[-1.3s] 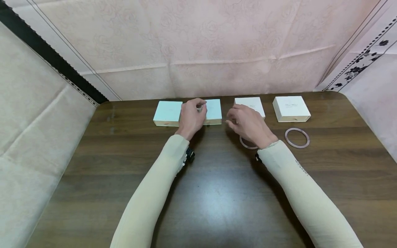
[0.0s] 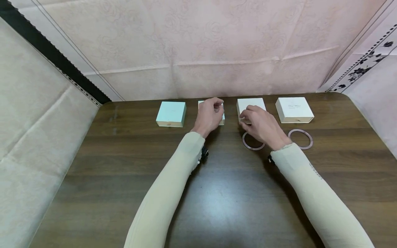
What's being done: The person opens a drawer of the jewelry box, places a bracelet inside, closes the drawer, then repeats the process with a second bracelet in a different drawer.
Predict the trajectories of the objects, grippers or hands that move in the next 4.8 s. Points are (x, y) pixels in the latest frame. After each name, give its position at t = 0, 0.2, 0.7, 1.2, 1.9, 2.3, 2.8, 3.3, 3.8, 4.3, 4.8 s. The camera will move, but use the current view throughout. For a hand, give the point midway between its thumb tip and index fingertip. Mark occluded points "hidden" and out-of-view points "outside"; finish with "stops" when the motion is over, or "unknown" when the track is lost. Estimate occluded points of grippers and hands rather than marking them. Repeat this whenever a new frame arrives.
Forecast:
left hand: (222, 104) (225, 103) (232, 104) (236, 104) (242, 106) (244, 108) stops
right hand: (241, 122) (242, 122) (245, 123) (250, 123) (252, 125) (253, 124) (252, 124) (251, 123) (253, 123) stops

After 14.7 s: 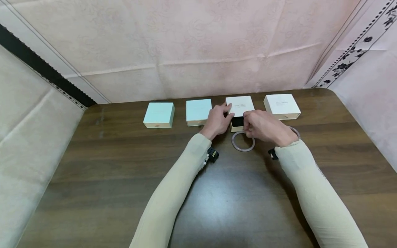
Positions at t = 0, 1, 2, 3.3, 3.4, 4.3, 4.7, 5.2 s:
right hand: (247, 133) (248, 134) (248, 136) (248, 137) (248, 137) (248, 139) stops

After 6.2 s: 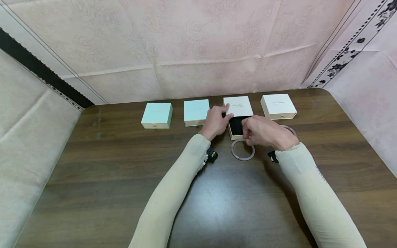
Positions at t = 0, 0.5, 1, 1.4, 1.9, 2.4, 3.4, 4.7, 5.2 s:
right hand: (247, 141) (249, 142) (245, 144) (243, 149) (243, 159) (246, 162) (246, 161) (253, 159) (252, 154)

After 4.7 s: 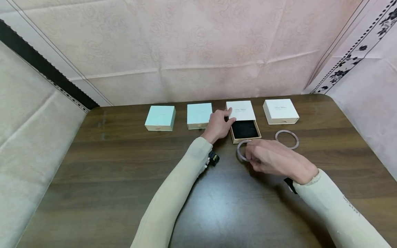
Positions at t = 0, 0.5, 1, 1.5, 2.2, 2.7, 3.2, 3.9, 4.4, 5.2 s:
pale lilac bangle bracelet: (248, 151) (248, 146) (246, 142) (246, 137) (245, 134) (245, 132) (245, 130) stops
right hand: (255, 163) (254, 158) (250, 152) (250, 147) (248, 143) (248, 142) (247, 139) (246, 137) stops

